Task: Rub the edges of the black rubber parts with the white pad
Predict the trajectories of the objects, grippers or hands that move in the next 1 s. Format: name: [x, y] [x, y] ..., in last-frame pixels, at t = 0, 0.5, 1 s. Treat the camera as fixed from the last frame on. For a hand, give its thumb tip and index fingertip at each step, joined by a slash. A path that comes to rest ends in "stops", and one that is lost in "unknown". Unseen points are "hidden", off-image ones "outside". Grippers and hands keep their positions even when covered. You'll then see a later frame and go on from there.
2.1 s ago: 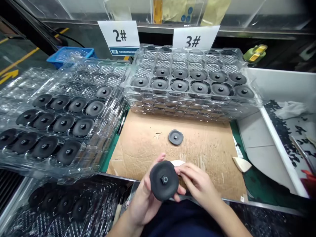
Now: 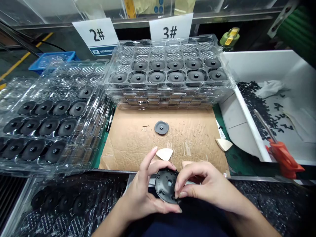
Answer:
black rubber disc: [169, 185] [166, 175] [161, 173]
left hand: [177, 214]/[154, 149] [174, 200]/[149, 155] [170, 196]/[146, 155]
right hand: [178, 195]/[176, 194] [187, 185]/[184, 183] [177, 192]/[171, 184]

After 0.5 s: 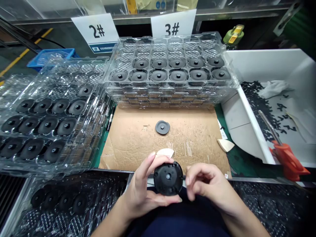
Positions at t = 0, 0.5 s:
right hand: [190, 187]/[187, 185] [179, 194]/[173, 186]

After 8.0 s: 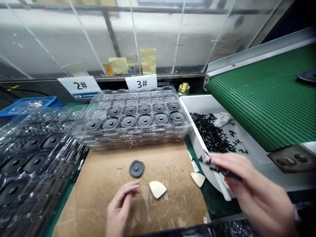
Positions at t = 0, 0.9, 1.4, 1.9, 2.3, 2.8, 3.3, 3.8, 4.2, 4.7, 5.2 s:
white wedge-shaped pad: [157, 189] [156, 190] [151, 195] outside [111, 206] [140, 232] outside [158, 188] [149, 190] [126, 208] [150, 206]
black rubber disc: [225, 171] [95, 234] [96, 215] [104, 224] outside [130, 230] outside outside [108, 230] [104, 230] [114, 221]
left hand: [133, 194]/[138, 191] outside/[107, 206] [76, 220]/[98, 200] [100, 230]/[112, 201] outside/[127, 207] outside/[130, 199] [138, 236]/[150, 235] outside/[129, 214] outside/[113, 207] outside/[105, 206] [97, 234]/[113, 200]
right hand: [220, 176]/[208, 162] [146, 201]/[145, 185] [142, 202]/[141, 191] outside outside/[103, 220] outside/[138, 236] outside [158, 201]/[156, 186] [141, 201]/[135, 186] [117, 228]/[101, 221] [150, 207]/[144, 199]

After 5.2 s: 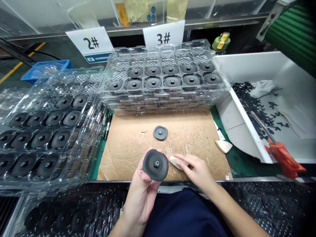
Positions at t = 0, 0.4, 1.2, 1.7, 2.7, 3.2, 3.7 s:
white wedge-shaped pad: [176, 162] [168, 173] [182, 145] [151, 185] [170, 160] [158, 163] [154, 163]
black rubber disc: [156, 165] [162, 164] [166, 185] [162, 174] [152, 172] [161, 182] [165, 179]
left hand: [145, 170]/[150, 151] [161, 171]/[160, 154] [153, 190]/[166, 163] [155, 181]/[164, 167] [139, 180]/[149, 156] [157, 171]/[159, 155] [150, 181]/[160, 160]
right hand: [181, 161]/[174, 155] [169, 177]/[154, 167] [188, 151]/[177, 142] [174, 193]/[154, 189] [177, 161]/[169, 156] [171, 181]/[157, 164] [178, 163]/[161, 160]

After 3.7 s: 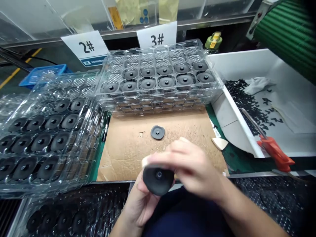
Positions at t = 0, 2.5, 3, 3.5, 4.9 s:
white wedge-shaped pad: [147, 161] [138, 165] [171, 160] [166, 158] [180, 169]
black rubber disc: [159, 176] [155, 182] [148, 177] [142, 171] [148, 171]
left hand: [144, 179]/[154, 158] [143, 185]/[157, 160] [130, 182]/[149, 158] [126, 175]/[142, 157] [133, 178]/[146, 154]
right hand: [170, 160]/[153, 158] [163, 167]/[142, 166] [178, 163]/[170, 156] [171, 159]/[163, 154] [182, 168]/[176, 159]

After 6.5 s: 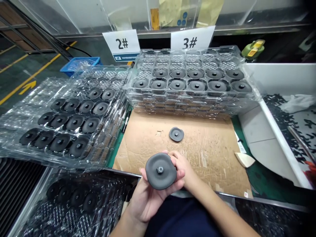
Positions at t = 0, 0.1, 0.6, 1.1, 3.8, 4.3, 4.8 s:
white wedge-shaped pad: [168, 168] [168, 167] [167, 163] [167, 163] [167, 163] [167, 163] [164, 160]
black rubber disc: [160, 170] [154, 169] [157, 162] [162, 156] [142, 73] stops
black rubber disc: hidden hidden hidden hidden hidden [181, 231] [128, 179]
left hand: [143, 167]/[161, 153] [137, 167]/[153, 149] [157, 174]/[136, 141] [157, 153]/[159, 157] unknown
right hand: [171, 162]/[164, 156] [173, 161]/[166, 152] [174, 169]/[166, 156] [194, 126]/[187, 140] unknown

